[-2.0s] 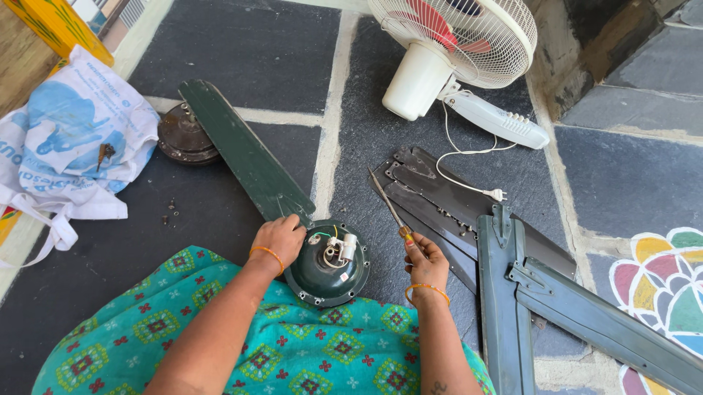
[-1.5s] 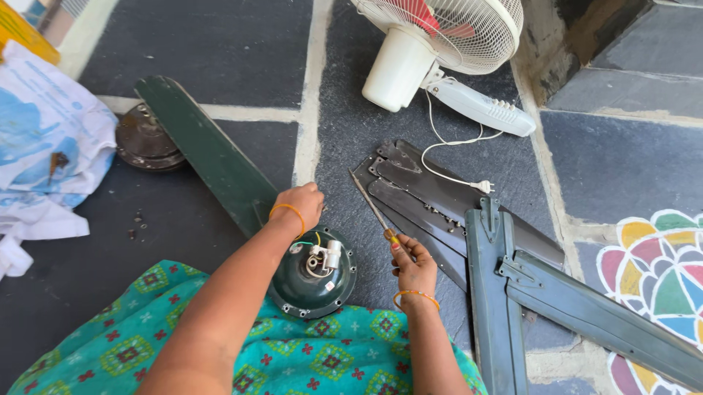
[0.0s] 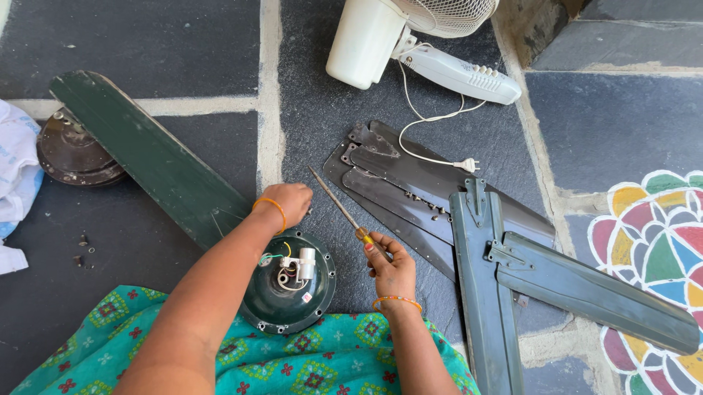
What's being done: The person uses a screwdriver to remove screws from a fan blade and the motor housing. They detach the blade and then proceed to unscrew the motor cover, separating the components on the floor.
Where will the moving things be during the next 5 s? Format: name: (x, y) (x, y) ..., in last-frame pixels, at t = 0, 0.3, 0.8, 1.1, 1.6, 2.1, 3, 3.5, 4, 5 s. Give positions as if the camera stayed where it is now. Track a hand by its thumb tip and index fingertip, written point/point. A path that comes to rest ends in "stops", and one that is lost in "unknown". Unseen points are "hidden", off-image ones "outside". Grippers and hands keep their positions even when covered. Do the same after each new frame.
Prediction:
yellow-handled screwdriver: (351, 222) (351, 221) (354, 222) (359, 221) (359, 222) (359, 223) (357, 224) (358, 226) (365, 223) (427, 186)
left hand: (308, 202)/(304, 201) (316, 208)/(314, 207) (314, 198)/(322, 196) (315, 206)/(319, 202) (317, 210)/(320, 210) (320, 207)/(323, 206) (320, 207)/(315, 206) (319, 205)/(321, 201) (315, 204)/(316, 205) (427, 208)/(430, 209)
right hand: (366, 245)/(369, 237) (367, 245)/(370, 237) (368, 245)/(370, 237) (370, 244)/(374, 236) (369, 244)/(373, 236) (369, 245)/(373, 237) (370, 247)/(372, 239) (368, 246)/(371, 239) (372, 245)/(374, 236) (417, 225)/(416, 214)

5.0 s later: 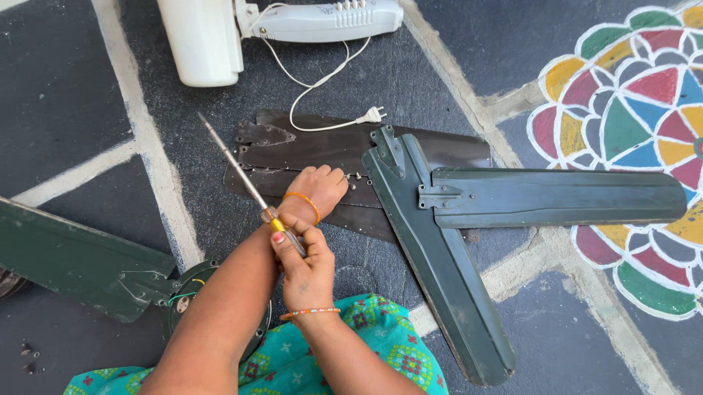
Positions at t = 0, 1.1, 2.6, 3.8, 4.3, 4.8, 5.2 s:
yellow-handled screwdriver: (255, 194) (270, 242) (286, 229) (286, 229) (286, 229) (286, 229) (263, 215)
dark green fan blade: (55, 252) (55, 252) (399, 166) (545, 235) (603, 222) stops
left hand: (334, 190)/(337, 190) (87, 317)/(97, 321) (321, 372)/(336, 315) outside outside (151, 341)/(147, 318) (171, 331)/(171, 312)
right hand: (277, 234)/(281, 218) (291, 250)/(291, 243) (444, 367)/(436, 320) (625, 330)/(600, 303) outside/(242, 387) (301, 271)/(306, 246) (289, 249)/(289, 226)

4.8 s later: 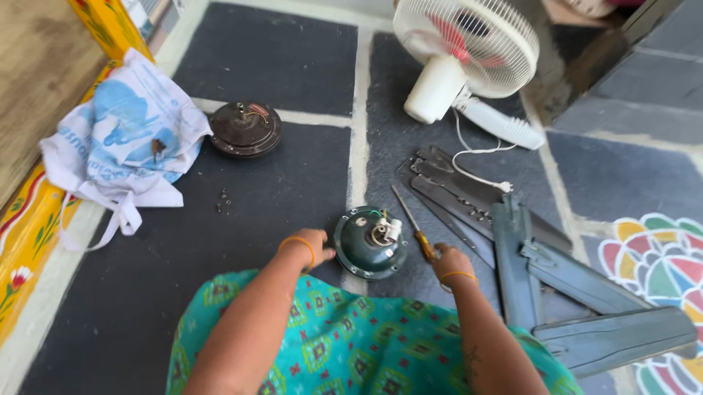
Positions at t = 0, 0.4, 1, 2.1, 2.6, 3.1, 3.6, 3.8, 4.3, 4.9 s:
yellow-handled screwdriver: (415, 226) (407, 214) (446, 217) (436, 221) (453, 240) (446, 239) stops
round green fan motor housing: (370, 242) (370, 242) (370, 242) (377, 240) (374, 237) (382, 237) stops
left hand: (334, 255)/(325, 241) (341, 256)/(332, 246) (360, 299)/(339, 298) (350, 246)/(345, 257) (355, 252)/(354, 259) (358, 250)/(356, 254) stops
right hand: (430, 260)/(435, 246) (420, 244)/(423, 229) (473, 198)/(481, 192) (467, 207)/(472, 194) (475, 225)/(481, 212) (463, 225)/(472, 214) (458, 229)/(466, 216) stops

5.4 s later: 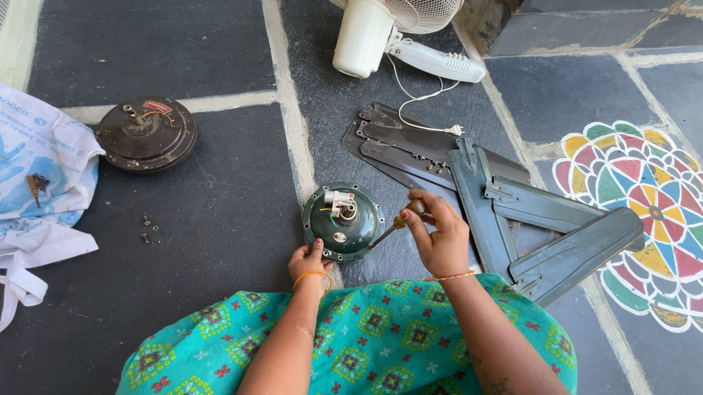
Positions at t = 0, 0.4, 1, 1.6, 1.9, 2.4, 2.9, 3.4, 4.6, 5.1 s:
left hand: (319, 240)/(317, 244) (325, 238)/(320, 243) (329, 237)/(322, 240) (329, 235)/(322, 240) (331, 235)/(323, 241) (343, 237)/(320, 238) (346, 237)/(318, 240) (346, 237)/(318, 237) stops
right hand: (404, 211)/(414, 193) (395, 215)/(411, 192) (403, 214)/(414, 194) (406, 215)/(419, 199) (408, 213)/(421, 212) (400, 224)/(422, 224) (403, 222)/(420, 217) (404, 218)/(416, 212) (412, 225)/(429, 230) (409, 231)/(428, 234)

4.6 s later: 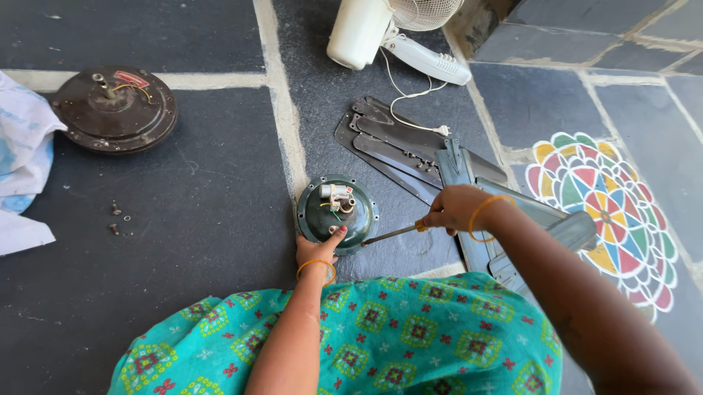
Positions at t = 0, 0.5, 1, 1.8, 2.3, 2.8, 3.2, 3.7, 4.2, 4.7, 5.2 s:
yellow-handled screwdriver: (413, 228) (410, 232) (408, 225) (408, 229) (403, 228) (387, 227) (380, 237) (403, 227) (419, 227) (422, 233) (414, 234)
left hand: (345, 229)/(315, 230) (346, 226)/(312, 227) (346, 225)/(316, 227) (347, 226)/(316, 230) (346, 226)/(312, 228) (346, 226)/(313, 228) (345, 225)/(310, 228) (341, 230)/(308, 237) (338, 247)/(321, 261) (365, 280)/(355, 243) (365, 280)/(354, 240)
right hand: (422, 223)/(435, 228) (418, 229)/(434, 232) (415, 223)/(439, 228) (413, 229)/(440, 236) (409, 231)/(422, 227) (401, 223)/(406, 223) (383, 233)/(382, 215) (402, 213)/(421, 200) (417, 218)/(433, 189) (420, 225)/(425, 205) (418, 223)/(424, 207)

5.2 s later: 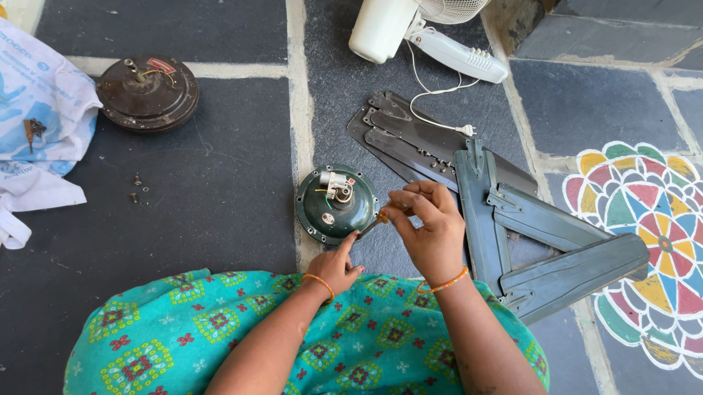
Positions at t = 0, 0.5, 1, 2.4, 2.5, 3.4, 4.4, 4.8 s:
right hand: (388, 208)/(393, 192) (404, 208)/(399, 185) (402, 209)/(404, 186) (382, 213)/(386, 186) (386, 212)/(390, 186) (391, 210)/(399, 181) (395, 207)/(403, 188) (398, 211)/(402, 192)

